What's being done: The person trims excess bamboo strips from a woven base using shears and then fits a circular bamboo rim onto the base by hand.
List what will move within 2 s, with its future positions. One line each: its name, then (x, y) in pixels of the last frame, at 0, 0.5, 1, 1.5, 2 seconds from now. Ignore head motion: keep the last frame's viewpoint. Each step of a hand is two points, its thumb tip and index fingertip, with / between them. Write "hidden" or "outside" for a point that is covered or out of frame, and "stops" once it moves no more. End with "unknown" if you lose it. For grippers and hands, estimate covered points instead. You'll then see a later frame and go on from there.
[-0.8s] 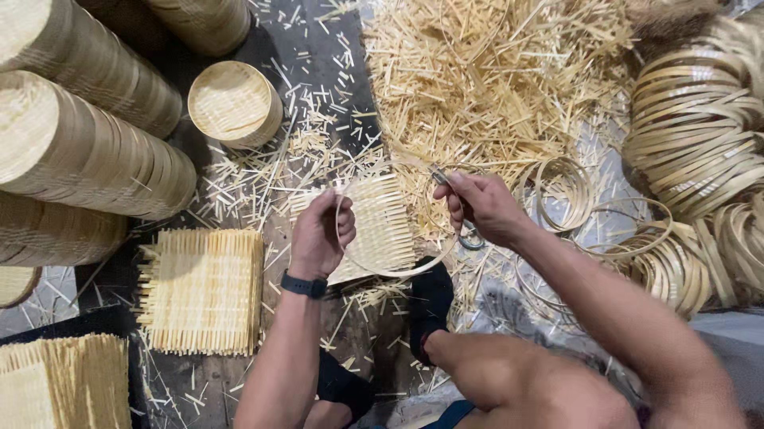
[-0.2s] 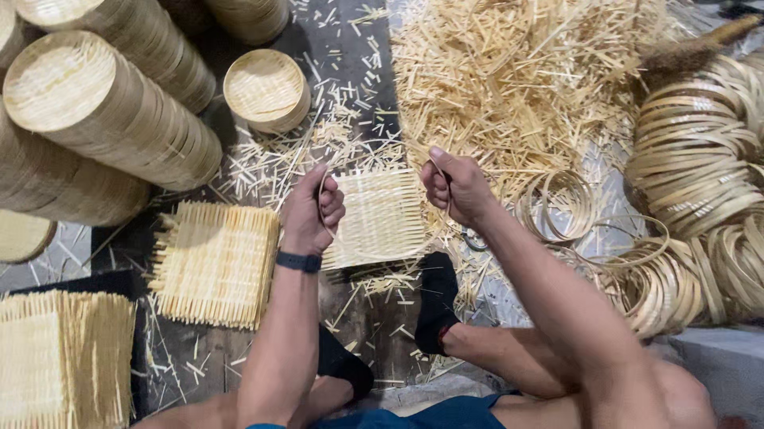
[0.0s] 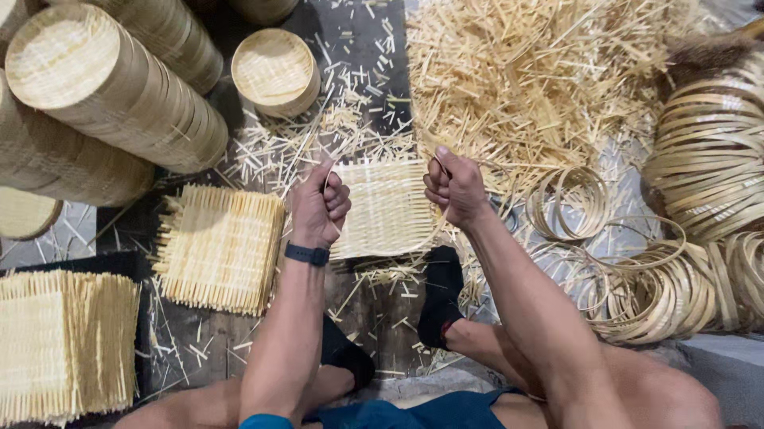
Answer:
thin circular bamboo rim: (388, 197) (378, 211) (374, 211) (377, 215) (379, 216)
left hand: (325, 159)/(330, 181) (338, 206)/(332, 200) (334, 213)/(331, 206) (340, 219)/(335, 213) (342, 210)/(336, 205)
right hand: (444, 145)/(443, 175) (412, 203)/(416, 195) (410, 200)/(413, 195) (414, 204)/(418, 199) (405, 208)/(412, 195)

